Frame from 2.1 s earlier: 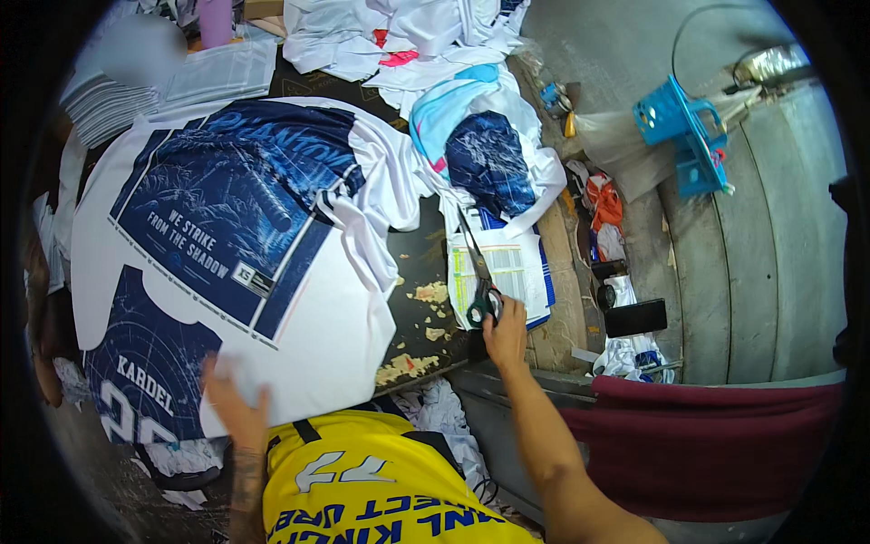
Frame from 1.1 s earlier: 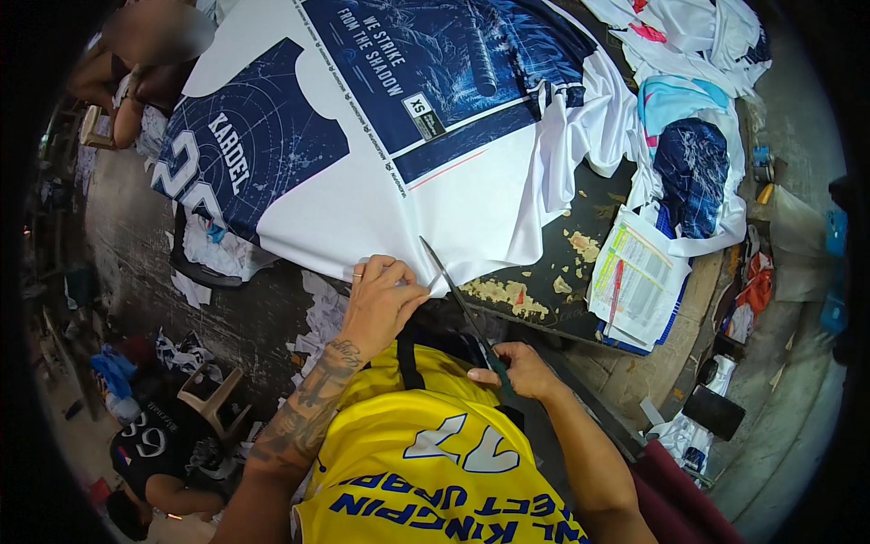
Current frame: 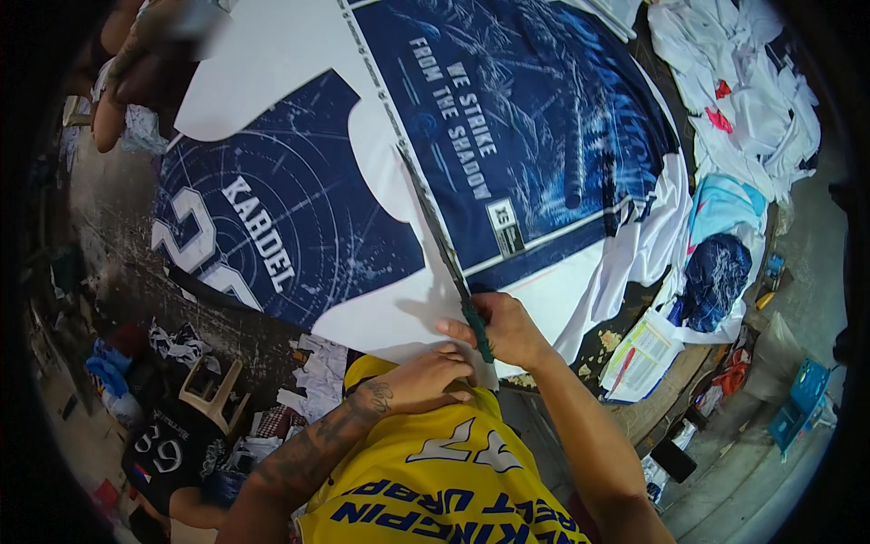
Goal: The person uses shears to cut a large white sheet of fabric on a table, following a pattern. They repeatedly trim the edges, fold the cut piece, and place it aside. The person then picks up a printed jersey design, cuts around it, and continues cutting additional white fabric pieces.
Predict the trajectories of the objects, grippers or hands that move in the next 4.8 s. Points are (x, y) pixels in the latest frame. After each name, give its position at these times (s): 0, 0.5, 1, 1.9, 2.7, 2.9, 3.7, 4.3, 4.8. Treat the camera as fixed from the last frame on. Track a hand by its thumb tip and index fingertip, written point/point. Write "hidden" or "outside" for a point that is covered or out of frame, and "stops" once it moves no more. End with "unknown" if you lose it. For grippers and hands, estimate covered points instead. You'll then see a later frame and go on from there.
large shears with dark green handles: (453, 265) (415, 179) (369, 83) (636, 355) (650, 371) stops
white fabric panel with navy KARDEL 28 jersey print: (238, 242) (240, 254) (252, 269) (250, 200) (250, 200) (277, 189) (392, 151) (400, 245) (425, 208)
white fabric panel with navy PHANTOM jersey print: (530, 136) (526, 123) (532, 126) (537, 126) (490, 203) (557, 251) hidden hidden hidden
left hand: (469, 399)/(469, 384) (482, 378)/(473, 384) (487, 384)/(470, 392) (463, 149)/(456, 116) (384, 248)/(339, 194) (488, 310)/(485, 262) (438, 122)/(449, 32) (307, 106)/(285, 61) outside
right hand: (440, 332)/(471, 332) (393, 245)/(443, 264) (330, 113)/(386, 166) (602, 377)/(612, 379) (652, 354)/(660, 353) (538, 338)/(577, 303) (553, 352)/(553, 336) (572, 257)/(603, 234) (618, 149)/(648, 130)

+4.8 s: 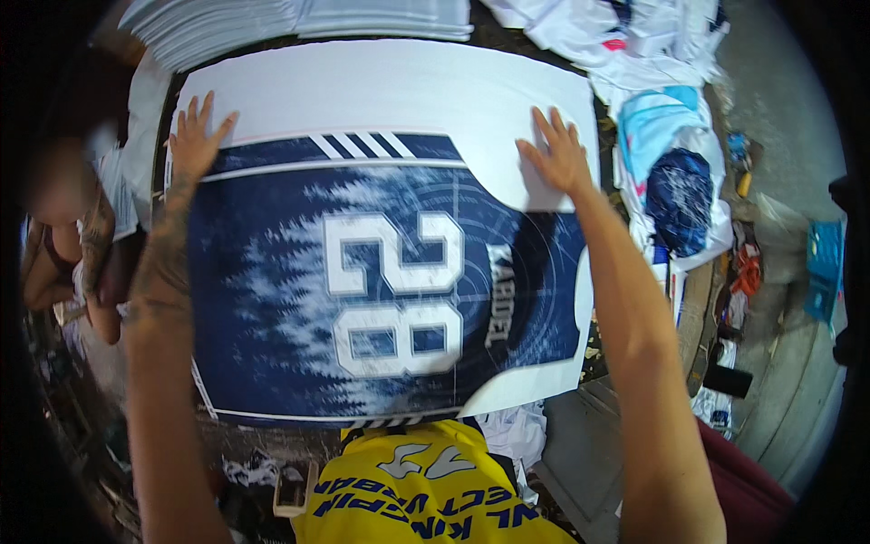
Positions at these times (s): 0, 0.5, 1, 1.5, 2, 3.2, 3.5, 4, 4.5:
white fabric panel with navy KARDEL 28 jersey print: (391, 279) (382, 231) (400, 318) (396, 263) (393, 252) (385, 271) (371, 260) (364, 255) (385, 260)
left hand: (227, 123)/(203, 93) (242, 393)/(255, 371) (214, 473)/(192, 464) (177, 187)/(175, 191) (188, 148)/(179, 150) (250, 385)/(218, 374) (231, 245)/(218, 225) (222, 211)/(215, 186) (237, 233)/(209, 199)
right hand: (516, 145)/(537, 106) (529, 382)/(537, 369) (594, 432)/(610, 417) (654, 213)/(648, 217) (595, 149)/(592, 158) (587, 333)/(597, 326) (519, 235)/(502, 198) (541, 244)/(542, 211) (569, 347)/(581, 344)

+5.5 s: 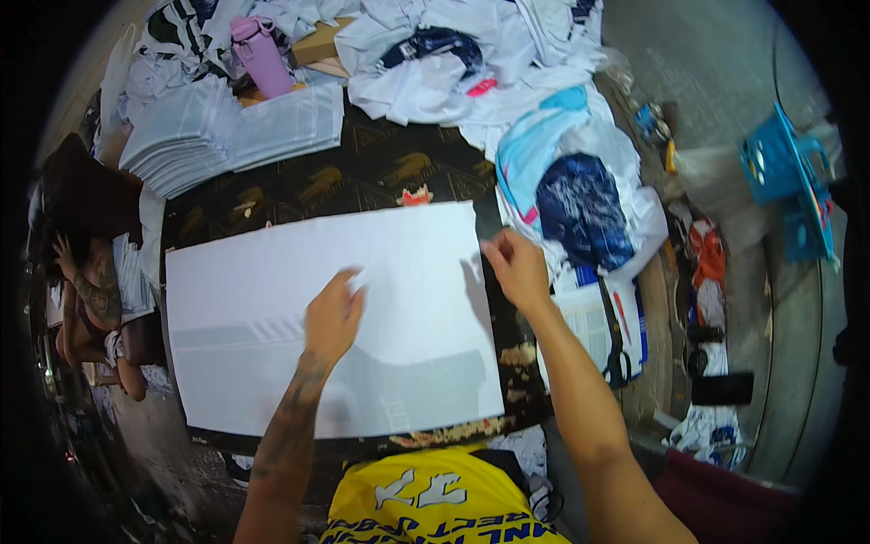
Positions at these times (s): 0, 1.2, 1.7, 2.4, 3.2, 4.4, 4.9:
white fabric panel with navy PHANTOM jersey print: hidden hidden (381, 537) (347, 506) (292, 352) (337, 344) (294, 401)

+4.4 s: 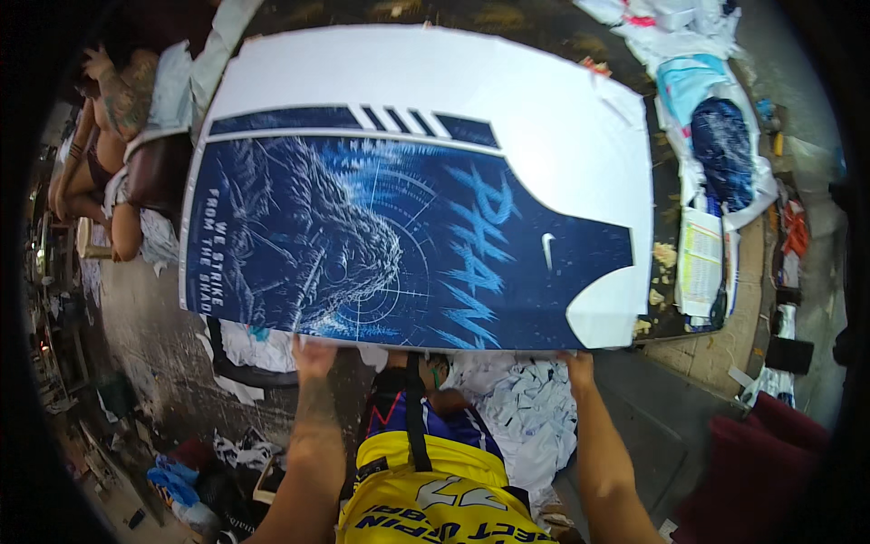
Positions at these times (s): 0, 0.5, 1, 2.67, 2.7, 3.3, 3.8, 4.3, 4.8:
white fabric panel with navy PHANTOM jersey print: (415, 218) (450, 209) (438, 171) (431, 172) (427, 167) (405, 159) (414, 171) (395, 153) (407, 161)
left hand: (293, 334)/(307, 324) (179, 182)/(189, 182) (282, 76)/(272, 78) (291, 191)/(255, 171) (282, 181)/(251, 160) (199, 194)/(192, 200) (180, 252)/(178, 253) (197, 251)/(191, 257) (177, 255)/(172, 257)
right hand: (560, 348)/(564, 336) (706, 310)/(708, 289) (655, 162)/(657, 182) (623, 313)/(635, 321) (625, 313)/(638, 320) (645, 319)/(652, 325) (674, 295)/(679, 306) (670, 288)/(674, 296) (681, 295)/(685, 305)

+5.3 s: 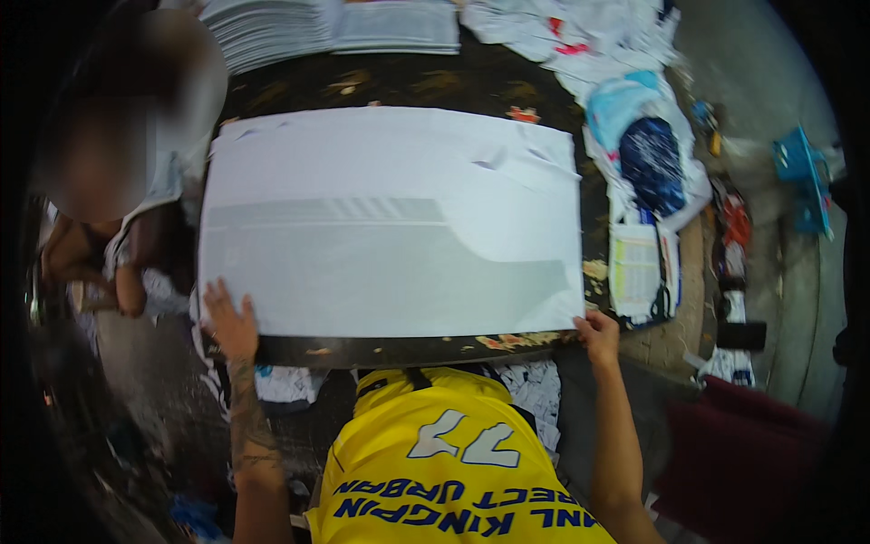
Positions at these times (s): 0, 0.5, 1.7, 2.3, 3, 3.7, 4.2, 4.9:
white fabric panel with navy PHANTOM jersey print: (394, 228) (443, 219) (439, 230) (406, 230) (337, 227) (373, 230) (372, 227) (426, 232)
left hand: (242, 299)/(217, 281) (533, 203)/(553, 195) (372, 338)/(371, 324) (394, 283)/(381, 249) (221, 329)/(216, 330) (220, 326)/(217, 328) (223, 328)/(218, 329) (391, 291)/(391, 253)
right hand: (573, 320)/(576, 319) (539, 337)/(540, 325) (559, 315)/(565, 327) (574, 306)/(583, 293) (405, 306)/(413, 299) unknown

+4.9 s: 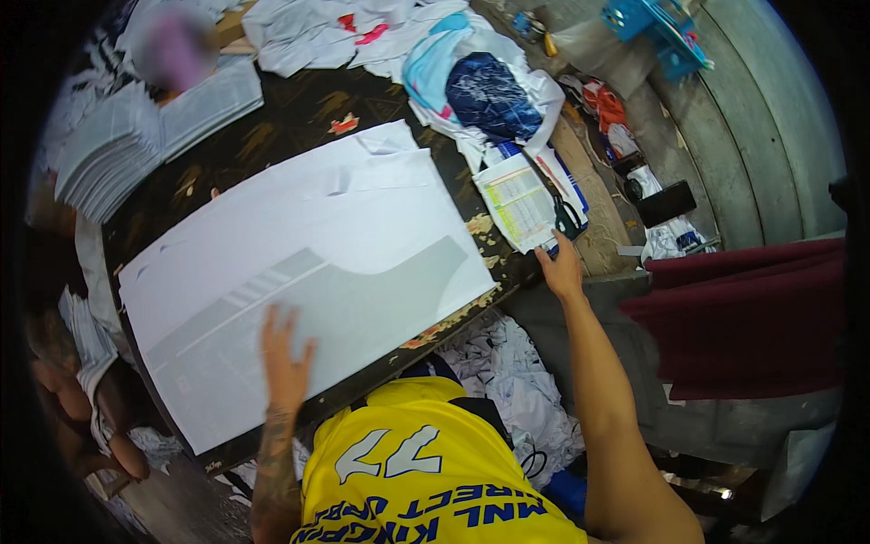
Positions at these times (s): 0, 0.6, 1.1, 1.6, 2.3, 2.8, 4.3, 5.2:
large shears with dark green handles: (556, 199) (549, 200) (507, 368) (486, 334) (448, 344) (451, 309) (513, 237) (466, 228)
white fabric panel with navy PHANTOM jersey print: (306, 279) (364, 253) (358, 257) (373, 259) (368, 258) (360, 254) (329, 275) (333, 282)
left hand: (305, 345)/(287, 313) (454, 316)/(451, 299) (441, 312)/(438, 309) (432, 318)/(432, 311) (416, 314)/(427, 309) (414, 316)/(428, 309) (480, 291)/(463, 267) (482, 286)/(465, 268)
right hand: (538, 250)/(553, 232) (555, 228)/(559, 215) (509, 407)/(512, 399) (472, 384)/(479, 381) (408, 375)/(412, 390) (413, 341)/(416, 362) (551, 253)/(553, 244) (507, 238)/(508, 210)

